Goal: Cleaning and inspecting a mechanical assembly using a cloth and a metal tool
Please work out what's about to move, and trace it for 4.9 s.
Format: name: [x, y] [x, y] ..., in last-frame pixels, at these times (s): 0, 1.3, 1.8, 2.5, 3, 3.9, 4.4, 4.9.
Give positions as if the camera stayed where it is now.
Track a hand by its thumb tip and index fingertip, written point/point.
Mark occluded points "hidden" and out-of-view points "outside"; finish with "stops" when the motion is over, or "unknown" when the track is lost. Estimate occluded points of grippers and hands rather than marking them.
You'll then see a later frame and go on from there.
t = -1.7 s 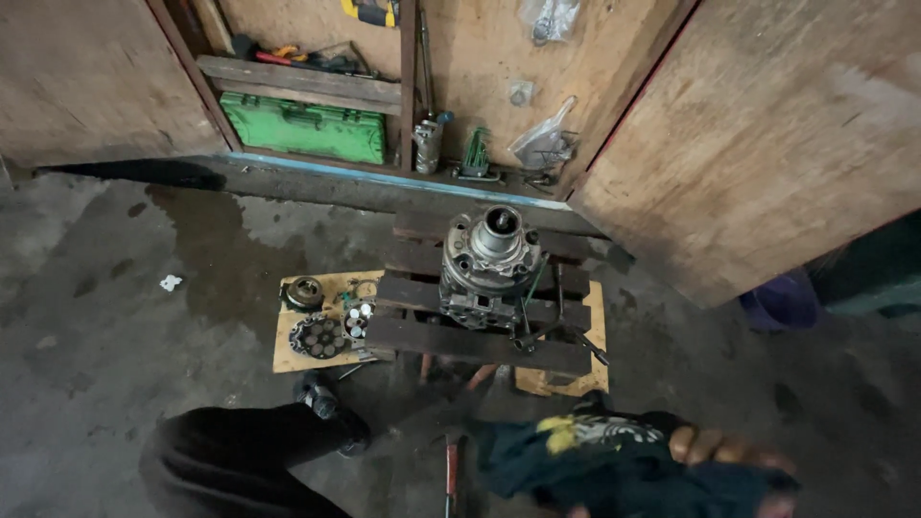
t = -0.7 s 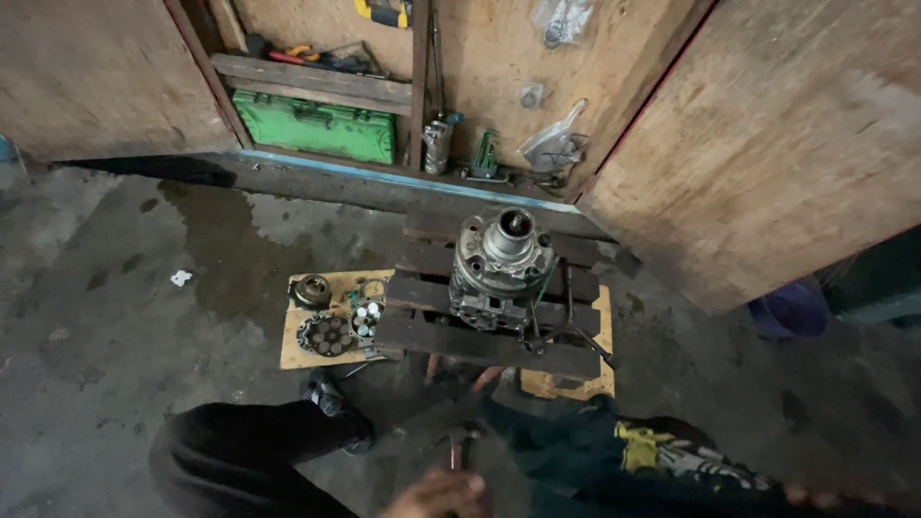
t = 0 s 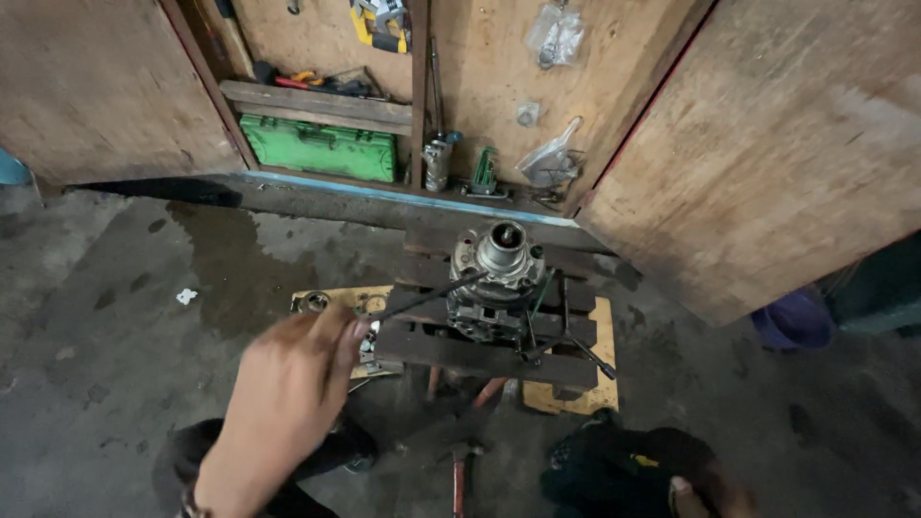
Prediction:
dark teal cloth with yellow print: [626, 468] [628, 490] stops
long steel bolt: [424, 298] [476, 242] [478, 250] hidden hidden [478, 286] stops
left hand: [361, 330]/[349, 320] [469, 218]/[481, 188] [477, 235]/[473, 224] [467, 278]/[460, 254] [473, 288]/[461, 235] [464, 303]/[457, 255] [444, 329]/[435, 273] [436, 323]/[438, 281]
right hand: [681, 487]/[707, 465] [501, 227]/[496, 189] [485, 220]/[478, 216] [469, 258]/[482, 267] [466, 262]/[483, 275] [568, 233]/[601, 259] [549, 331]/[562, 330] [529, 338]/[544, 339]

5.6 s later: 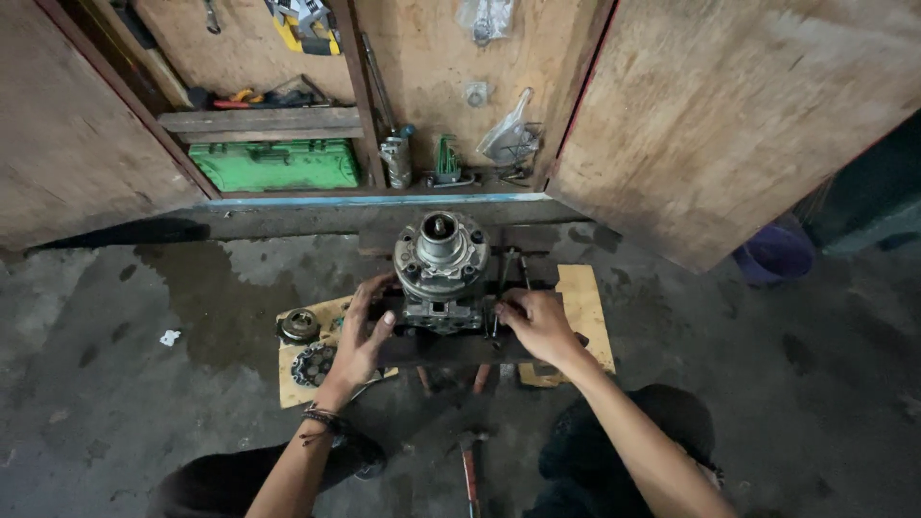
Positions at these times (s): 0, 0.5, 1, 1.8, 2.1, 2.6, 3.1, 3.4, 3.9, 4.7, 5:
dark teal cloth with yellow print: [604, 460] [604, 460] [604, 460] [604, 460] [604, 460] [623, 452] [601, 452] [575, 450] [577, 448] [565, 422] [568, 423]
long steel bolt: [524, 276] [515, 277] [525, 336] [552, 321] [554, 322] [557, 345] [574, 362] [605, 380] [584, 408] [662, 430] [665, 420]
left hand: [391, 312]/[395, 275] [420, 373]/[410, 354] [515, 377]/[519, 364] [529, 395]/[536, 384] [533, 397]/[547, 391] [518, 392]/[536, 396] [526, 401]/[556, 401] [552, 417]/[572, 407] [559, 448]/[566, 409] [575, 455]/[565, 449] [570, 446]/[569, 446]
right hand: [503, 307]/[499, 316] [502, 322]/[501, 323] [510, 402]/[498, 386] [525, 397]/[512, 389] [540, 409]/[535, 392] [596, 483]/[588, 462] [641, 433]/[624, 431] [617, 466]/[608, 436] [560, 451]/[560, 408] [559, 449]/[555, 424] [568, 451]/[568, 422]

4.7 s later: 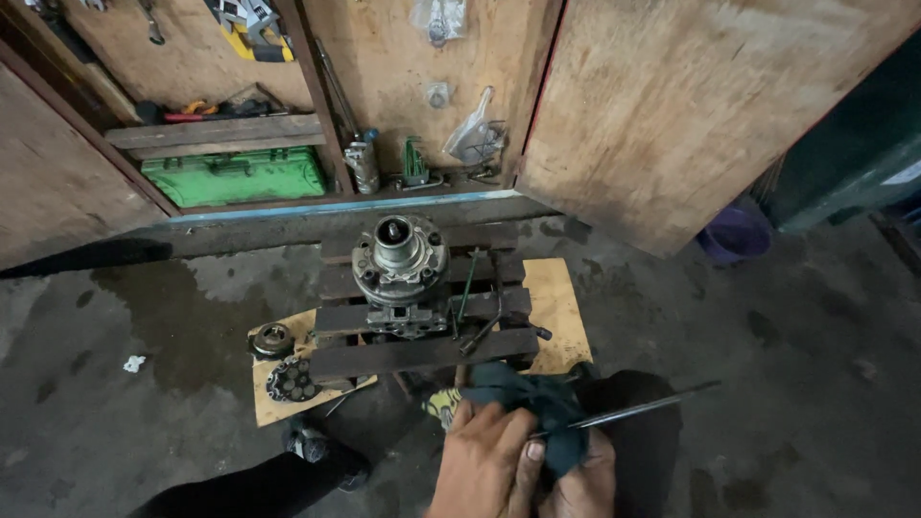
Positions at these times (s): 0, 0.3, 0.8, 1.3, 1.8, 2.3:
dark teal cloth with yellow print: [532, 410] [534, 411] [551, 415] [572, 405] [534, 415] [566, 406]
long steel bolt: [626, 411] [628, 402] [606, 408] [601, 412] [604, 389] [576, 419]
left hand: [544, 443]/[535, 438] [539, 434]/[540, 434] [530, 457]/[530, 466] [526, 464]/[530, 470] [539, 445]/[532, 431] [520, 473]/[515, 446]
right hand: [535, 439]/[530, 415] [543, 440]/[542, 411] [563, 443]/[564, 402] [583, 450]/[579, 409] [547, 448]/[543, 414] [612, 402]/[611, 388]

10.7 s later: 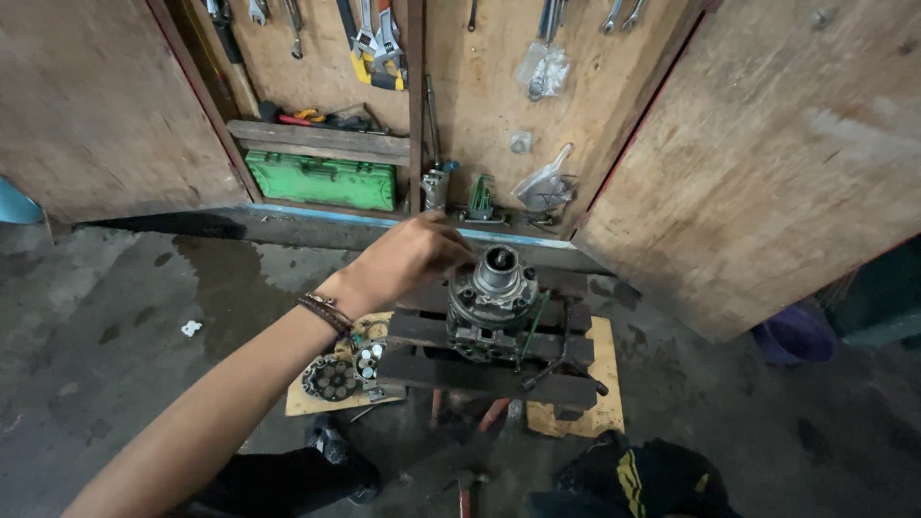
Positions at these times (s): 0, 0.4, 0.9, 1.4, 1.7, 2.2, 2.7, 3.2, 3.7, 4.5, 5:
dark teal cloth with yellow print: [640, 482] [640, 482] [640, 482] [640, 482] [640, 482] [640, 482] [640, 482] [640, 482] [640, 482] [685, 498] [743, 513]
long steel bolt: hidden hidden hidden hidden hidden [561, 325] [584, 327] [592, 361] [587, 375] [620, 380] [653, 406]
left hand: [452, 271]/[456, 271] [435, 258]/[467, 238] [395, 348]/[397, 322] [430, 459]/[441, 441] [430, 475]/[439, 460] [435, 481]/[444, 470] [499, 459]/[505, 441] [575, 418]/[575, 399] [557, 409]/[570, 396] [590, 435]/[612, 433] [617, 462]/[637, 463]

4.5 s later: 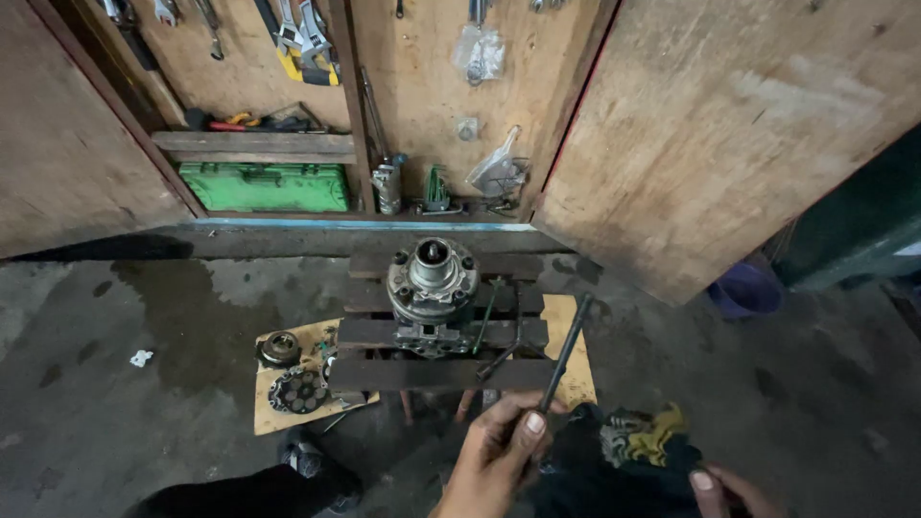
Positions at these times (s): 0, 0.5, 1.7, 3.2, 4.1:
dark teal cloth with yellow print: [633, 463] [649, 478] [647, 423] [642, 454] [640, 459]
long steel bolt: [564, 357] [596, 378] [657, 423] [608, 466] [608, 476]
left hand: [538, 415]/[561, 410] [566, 438]/[585, 436] [595, 467]/[593, 445] [555, 488]/outside [547, 487]/[547, 489]
right hand: [706, 480]/[702, 472] [714, 454]/[716, 447] [634, 454]/[620, 426] [686, 440]/[677, 462] [713, 444]/[712, 493]

